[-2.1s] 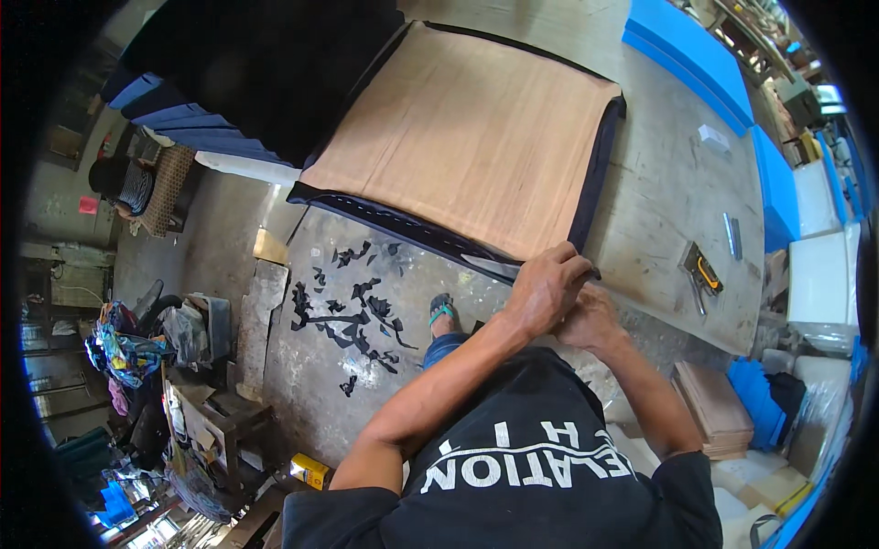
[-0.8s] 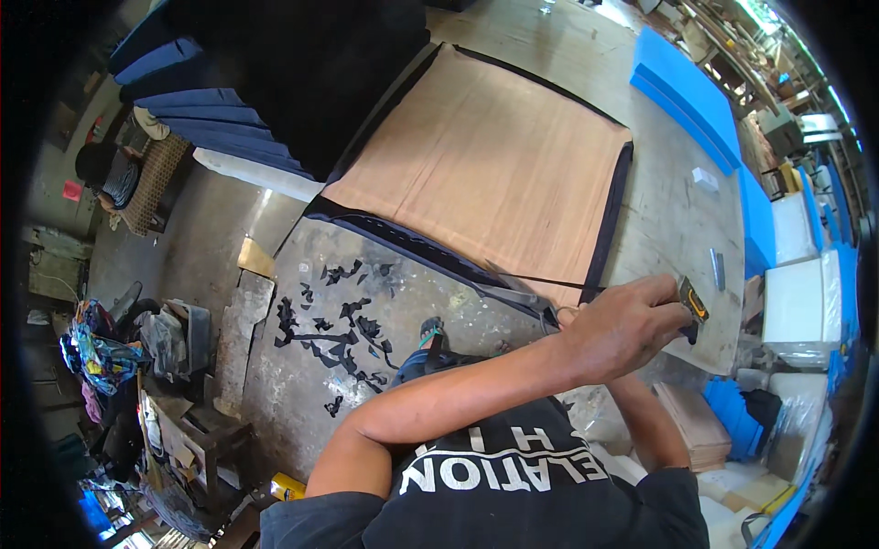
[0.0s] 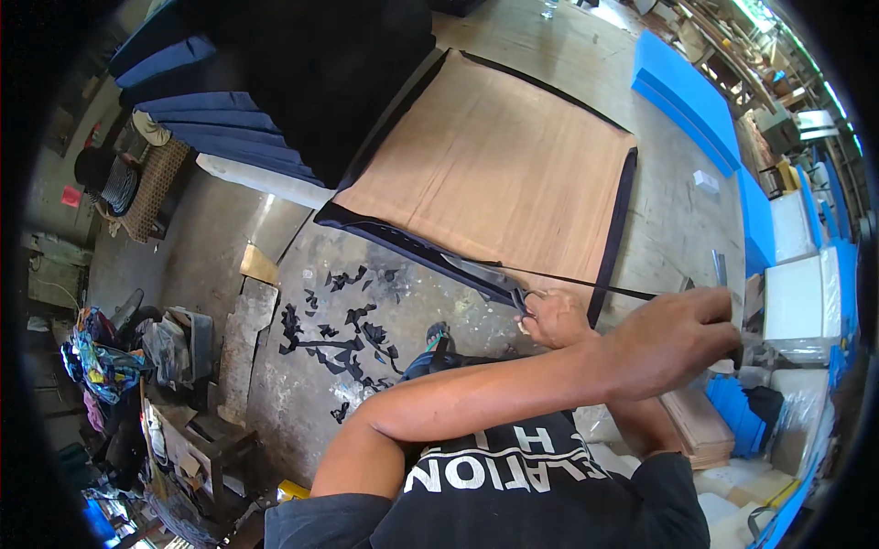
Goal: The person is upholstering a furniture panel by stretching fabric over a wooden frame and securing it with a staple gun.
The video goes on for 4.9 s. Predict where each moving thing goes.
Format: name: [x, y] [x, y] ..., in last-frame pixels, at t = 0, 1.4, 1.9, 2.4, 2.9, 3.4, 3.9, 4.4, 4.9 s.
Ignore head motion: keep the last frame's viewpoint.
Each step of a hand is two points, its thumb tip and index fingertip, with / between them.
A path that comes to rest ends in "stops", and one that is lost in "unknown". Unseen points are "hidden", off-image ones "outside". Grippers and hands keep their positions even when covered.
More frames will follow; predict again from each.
plywood panel wrapped in dark fabric: [497, 176] [497, 176] [506, 181] [549, 209] [542, 208] [535, 200] [526, 191] [519, 191] [528, 192]
large metal scissors: [503, 284] [606, 279] [676, 240] stops
metal staple gun with yellow trim: [685, 287] [685, 287] [685, 287] [685, 287] [690, 300] [653, 242] [553, 246] [530, 262] [485, 300]
left hand: [715, 357]/[727, 343] [513, 369]/[527, 359] [392, 250]/[401, 251] [505, 330]/[508, 341] [393, 272]/[390, 260] [408, 304]/[405, 298] [407, 311]/[400, 303] [425, 322]/[422, 315] [437, 326]/[434, 319]
right hand: [518, 322]/[536, 312] [603, 315]/[612, 319] [656, 249]/[661, 252] [649, 237]/[653, 238] [689, 307]/[692, 296] [656, 248]/[655, 245] [562, 269]/[569, 253] [539, 281]/[548, 267] [492, 328]/[513, 329]

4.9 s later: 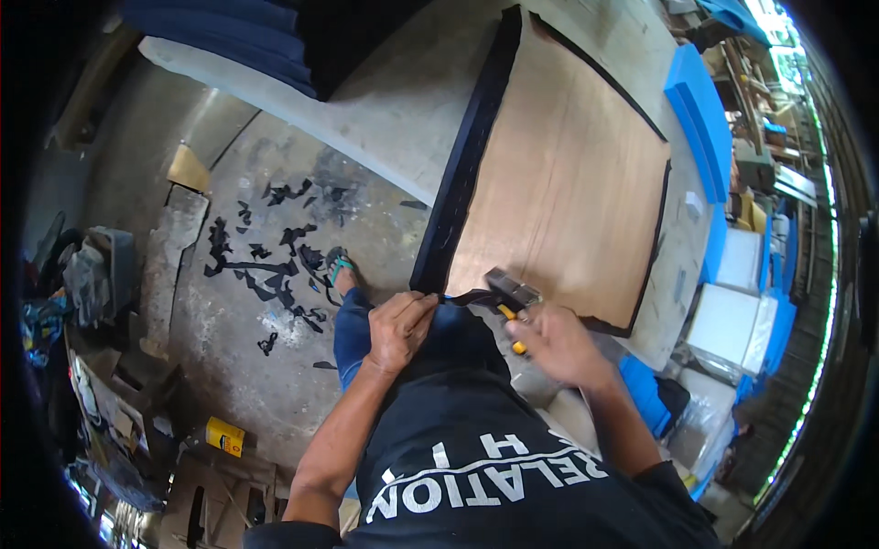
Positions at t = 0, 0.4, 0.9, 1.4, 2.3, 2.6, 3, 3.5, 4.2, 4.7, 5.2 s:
plywood panel wrapped in dark fabric: [571, 178] [557, 176] [557, 176] [557, 176] [557, 176] [557, 176] [557, 176] [579, 191] [593, 177] [590, 171] [582, 169]
metal staple gun with yellow trim: [514, 302] [454, 314] [449, 316] [465, 323] [478, 309] [478, 296] [479, 282] [637, 300] [656, 317] stops
left hand: [432, 305]/[432, 298] [432, 309]/[433, 303] [431, 308]/[433, 303] [433, 310]/[432, 303] [435, 305]/[435, 299] [436, 309]/[437, 302] [433, 305]/[435, 300] [420, 294]/[412, 298] [435, 239]/[430, 237] [451, 234]/[446, 233] [454, 255]/[455, 251]
right hand: [511, 331]/[526, 330] [441, 331]/[459, 329] [436, 328]/[457, 330] [453, 338]/[470, 344] [473, 325]/[496, 315] [472, 304]/[495, 296] [483, 293]/[496, 275] [639, 312]/[644, 307] [635, 258]/[634, 271] [645, 243]/[647, 256] [641, 259]/[643, 266]

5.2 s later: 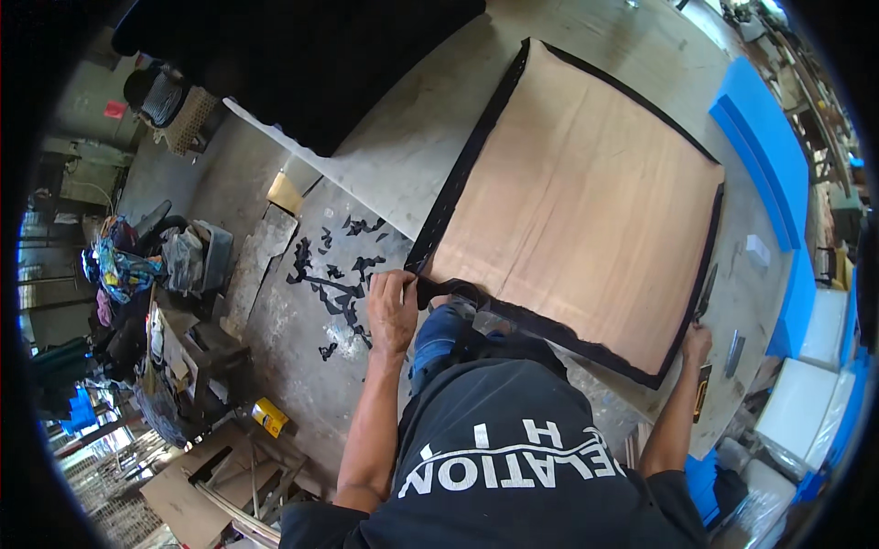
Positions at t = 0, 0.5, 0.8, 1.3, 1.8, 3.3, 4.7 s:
large metal scissors: [702, 305] [701, 263] [500, 239] [490, 237] [476, 239] [650, 253] [644, 259]
left hand: [411, 282]/[409, 278] [415, 271]/[412, 263] [412, 269]/[408, 263] [407, 265]/[404, 259] [395, 262]/[392, 255] [417, 284]/[412, 259] [412, 283]/[423, 245]
right hand: [688, 320]/[692, 330] [699, 288]/[694, 275] [549, 264]/[542, 241] [536, 253]/[538, 240] [521, 256]/[520, 242] [633, 271]/[635, 282] [422, 295]/[423, 292]

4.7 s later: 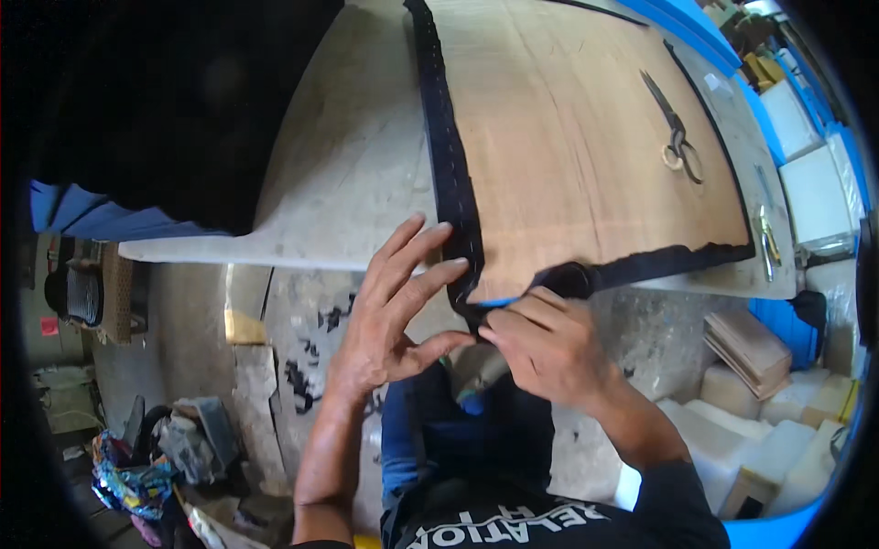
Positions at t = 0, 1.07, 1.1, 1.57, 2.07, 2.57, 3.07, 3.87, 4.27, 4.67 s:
metal staple gun with yellow trim: [768, 242] [768, 242] [768, 242] [768, 242] [714, 295] [623, 362] [491, 332] [486, 319] [487, 317] [504, 331]
left hand: [468, 324]/[456, 257] [475, 271]/[468, 253] [472, 272]/[467, 257] [462, 275]/[471, 271] [480, 277]/[474, 273] [495, 265]/[477, 257] [503, 280]/[497, 255] stops
right hand: [495, 330]/[498, 324] [499, 280]/[513, 276] [498, 277]/[512, 274] [780, 241]/[780, 243] [776, 228]/[782, 219] [629, 370]/[643, 364] [465, 353]/[486, 337] [458, 345]/[484, 329] [457, 337]/[483, 324] [474, 346]/[498, 331]

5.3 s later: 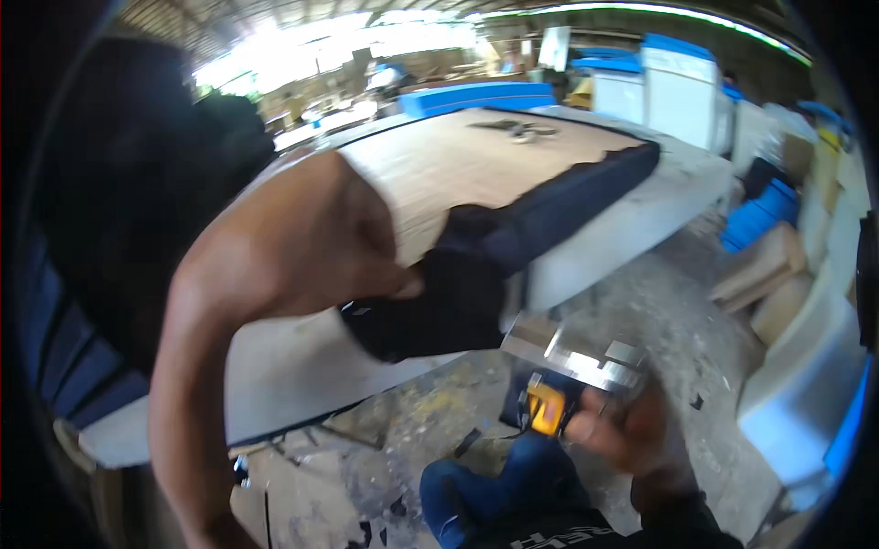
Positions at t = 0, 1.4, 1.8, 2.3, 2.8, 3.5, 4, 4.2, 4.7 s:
metal staple gun with yellow trim: [570, 373] [524, 142] [526, 125] [457, 386] [439, 364] [511, 387] [649, 299] [534, 132] [454, 156]
left hand: [388, 286]/[370, 269] [401, 288]/[382, 272] [406, 285]/[384, 268] [415, 282]/[387, 255] [411, 281]/[388, 253] [404, 282]/[388, 253] [399, 288]/[378, 264] [395, 289]/[376, 267] [381, 269]/[387, 249]
right hand: [573, 410]/[574, 376] [562, 160]/[553, 138] [566, 141]/[554, 117] [443, 457]/[460, 412] [420, 438]/[445, 391] [490, 438]/[497, 397] [632, 324]/[645, 287] [552, 161]/[563, 137] [421, 318]/[394, 306]

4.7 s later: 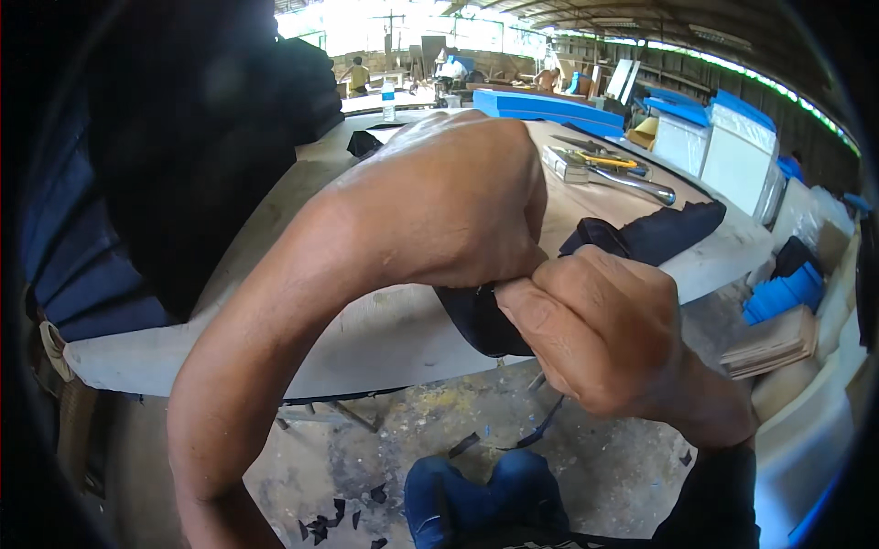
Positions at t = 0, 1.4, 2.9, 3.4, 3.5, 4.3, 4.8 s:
metal staple gun with yellow trim: [602, 170] [591, 155] [531, 365] [756, 264] [727, 205] [663, 183] [663, 183]
left hand: [502, 255]/[507, 237] [535, 287]/[508, 248] [525, 279]/[509, 245] [522, 274]/[502, 247] [519, 273]/[498, 246] [504, 373]/[476, 319] [513, 370]/[532, 321]
right hand: [527, 314]/[518, 296] [621, 176]/[614, 154] [488, 400]/[508, 380] [737, 296]/[747, 292] [731, 243]/[741, 233] [585, 304]/[572, 246] [586, 385]/[589, 334]

